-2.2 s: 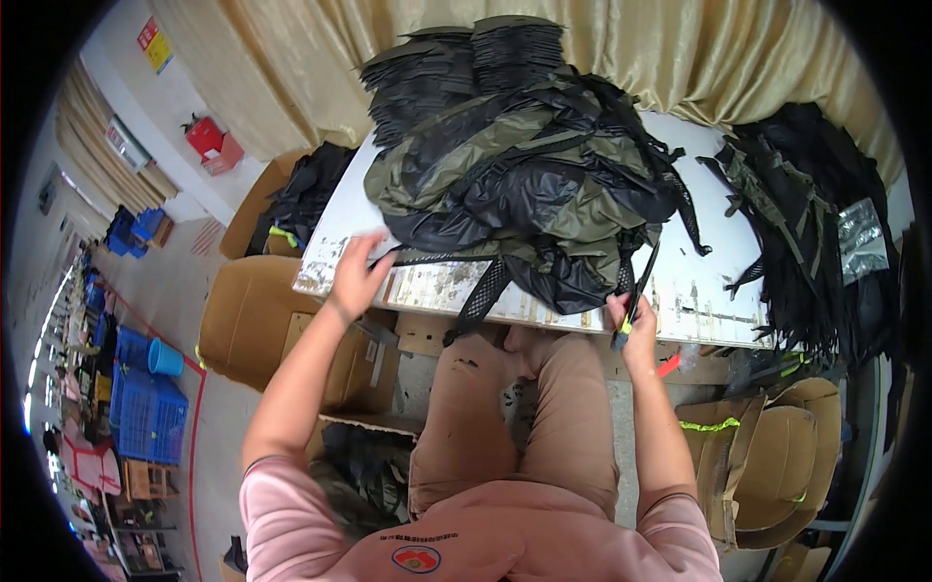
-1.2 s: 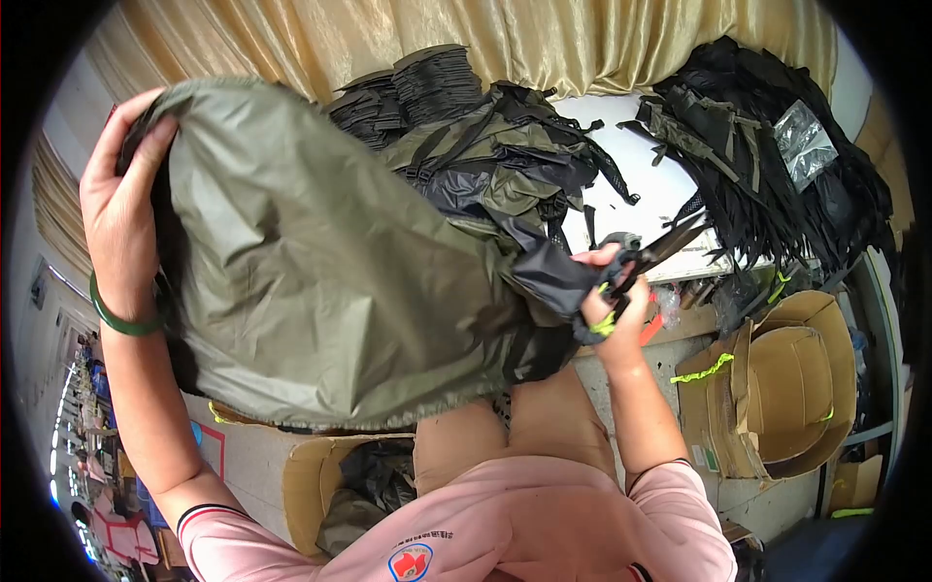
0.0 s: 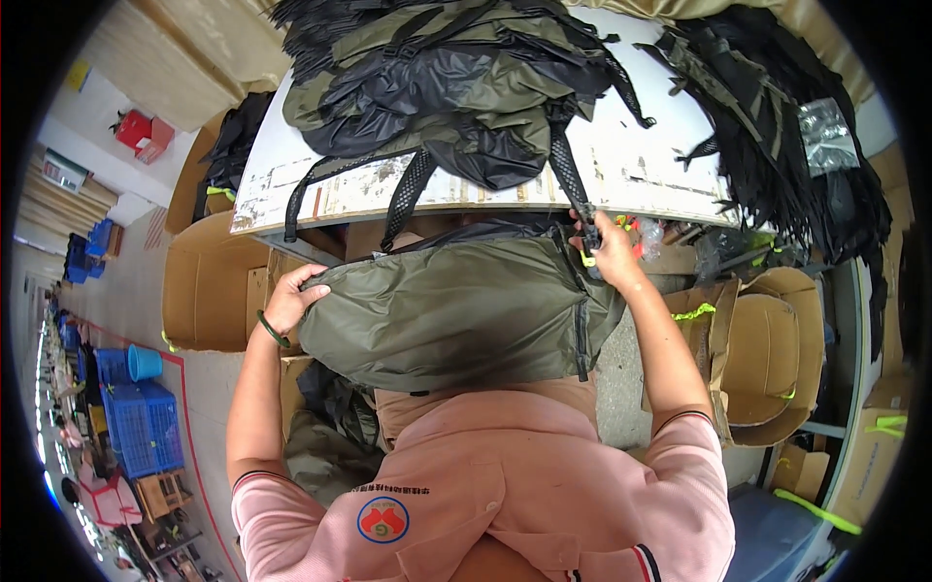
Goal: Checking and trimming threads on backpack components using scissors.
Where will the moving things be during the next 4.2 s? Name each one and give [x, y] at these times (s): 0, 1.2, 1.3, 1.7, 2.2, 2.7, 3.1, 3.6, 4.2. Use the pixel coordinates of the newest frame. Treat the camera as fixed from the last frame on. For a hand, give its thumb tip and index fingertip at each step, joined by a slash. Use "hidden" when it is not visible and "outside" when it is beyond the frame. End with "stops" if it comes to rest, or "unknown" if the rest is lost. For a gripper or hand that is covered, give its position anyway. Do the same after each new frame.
black scissors with neon-wrapped handle: [588, 233] [624, 295] [620, 297] [635, 303] [630, 297] [633, 296] [615, 285] [636, 273] [502, 262]
olive and black backpack body: [459, 310] [472, 337] [477, 341] [484, 350] [482, 353] [485, 354] [461, 328] [471, 328] [444, 336]
left hand: [328, 293]/[330, 278] [567, 296]/[573, 293] [569, 303]/[577, 297] [573, 318]/[583, 305] [577, 323]/[588, 309] [578, 324]/[590, 309] [583, 324]/[596, 301] [400, 297]/[400, 273] [389, 334]/[391, 307]
right hand: [580, 239]/[584, 223] [604, 308]/[617, 293] [603, 315]/[622, 299] [657, 331]/[673, 297] [663, 317]/[668, 280] [661, 320]/[677, 292] [608, 308]/[611, 286] [632, 292]/[632, 283] [522, 292]/[528, 252]

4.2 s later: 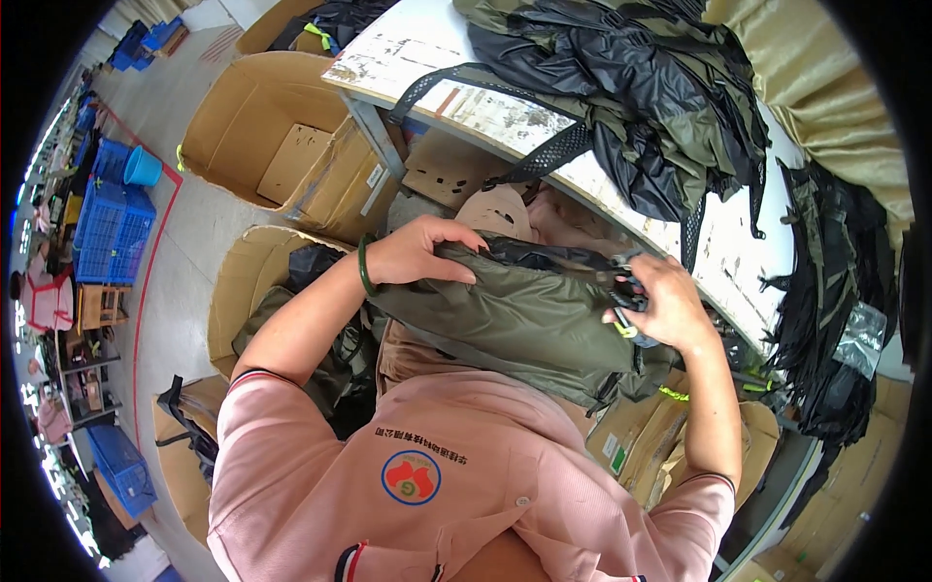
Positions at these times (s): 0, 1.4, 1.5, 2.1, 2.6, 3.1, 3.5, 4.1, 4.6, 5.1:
black scissors with neon-wrapped handle: [612, 279] [563, 274] [564, 275] [569, 282] [559, 286] [570, 268] [556, 253] [587, 287] [560, 288] [574, 293]
olive and black backpack body: [517, 313] [496, 316] [495, 317] [496, 324] [495, 326] [501, 325] [504, 326] [504, 324] [499, 328] [498, 329]
left hand: [470, 283]/[486, 256] [476, 283]/[484, 258] [476, 286]/[485, 259] [483, 293]/[502, 258] [484, 298]/[507, 260] [484, 300]/[494, 255] [488, 307]/[491, 282] stops
right hand: [613, 317]/[638, 287] [563, 315]/[588, 283] [563, 315]/[588, 285] [563, 322]/[587, 290] [553, 326]/[577, 292] [530, 290]/[551, 267] [521, 280]/[538, 265] [587, 328]/[611, 299] [566, 325]/[592, 294] [566, 330]/[590, 300]

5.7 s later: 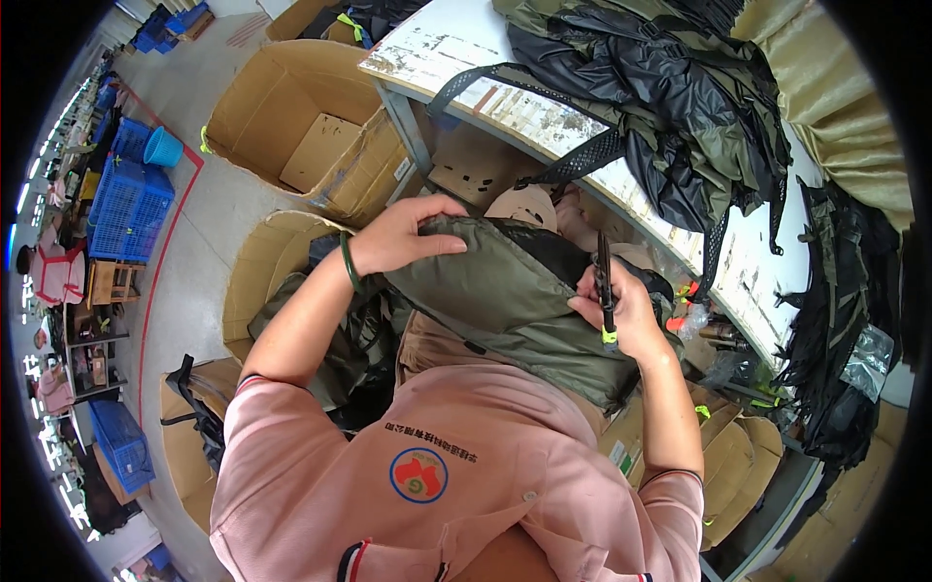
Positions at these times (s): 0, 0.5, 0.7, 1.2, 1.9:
black scissors with neon-wrapped handle: [604, 287] [600, 280] [608, 279] [588, 283] [615, 221]
olive and black backpack body: [510, 301] [518, 312] [522, 315] [523, 319] [556, 308]
left hand: [466, 249]/[471, 226] [499, 265]/[519, 249] [508, 271]/[526, 255] [515, 284]/[531, 264] [524, 294]/[528, 261]
right hand: [572, 308]/[588, 291] [592, 317]/[626, 286] [597, 326]/[634, 288] [587, 330]/[628, 295] [585, 248]/[598, 223]

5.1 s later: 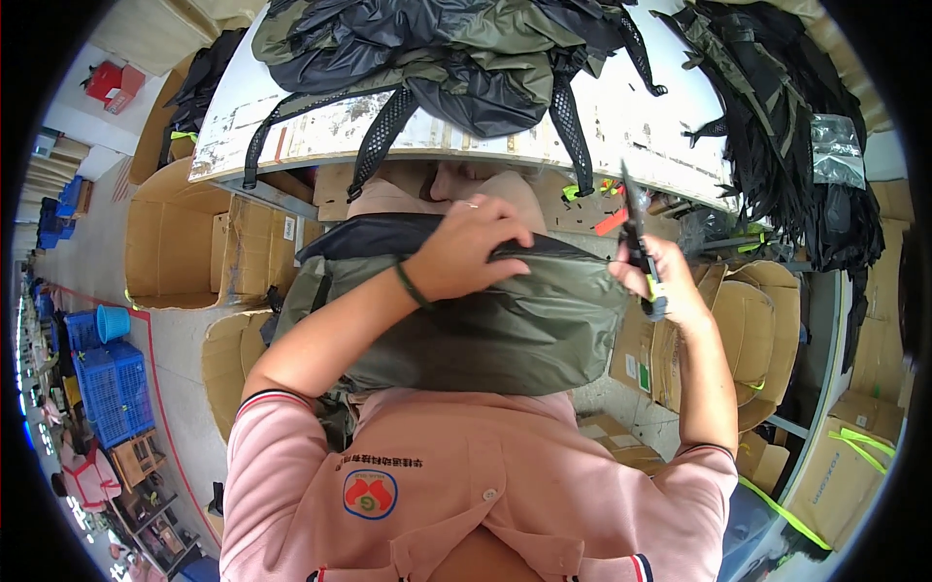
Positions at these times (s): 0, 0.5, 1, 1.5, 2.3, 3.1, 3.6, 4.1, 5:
black scissors with neon-wrapped handle: [638, 250] [651, 260] [629, 286] [583, 276] [574, 275] [566, 270] [621, 273] [650, 266] [523, 240]
olive and black backpack body: [466, 323] [461, 324] [452, 330] [442, 332] [438, 336] [435, 338] [452, 320] [464, 310] [434, 320]
left hand: [521, 271]/[524, 241] [505, 274]/[505, 278] [496, 307]/[502, 294] [501, 299]/[506, 290] [504, 297]/[507, 285] [505, 298]/[514, 269] [420, 289]/[419, 276] [393, 266]/[385, 252] [367, 280]/[358, 270]
right hand: [613, 273]/[623, 270] [628, 288]/[639, 289] [617, 305]/[637, 291] [604, 308]/[620, 269] [595, 305]/[615, 270] [577, 304]/[600, 272] [622, 291]/[636, 273] [657, 278]/[659, 261] [512, 271]/[535, 231]

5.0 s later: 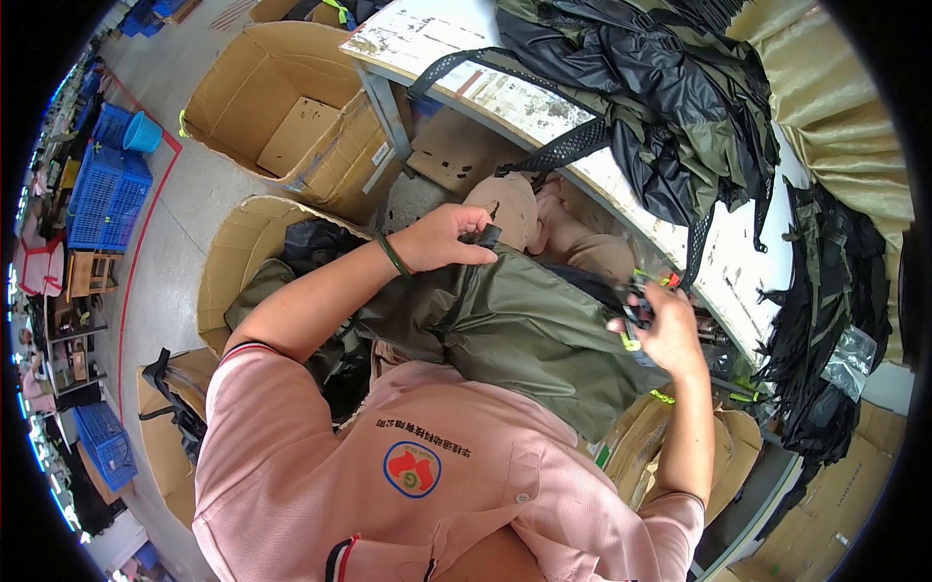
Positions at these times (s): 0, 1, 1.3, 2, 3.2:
black scissors with neon-wrapped handle: [633, 310] [550, 261] [551, 262] [553, 268] [743, 160]
olive and black backpack body: [510, 327] [502, 325] [500, 324] [501, 328] [303, 313]
left hand: [492, 263]/[488, 248] [496, 262]/[479, 246] [496, 264]/[480, 248] [494, 269]/[491, 250] [294, 390]/[289, 383]
right hand: [613, 329]/[644, 308] [558, 299]/[588, 266] [558, 300]/[588, 272] [559, 306]/[585, 277] [730, 153]/[747, 164]

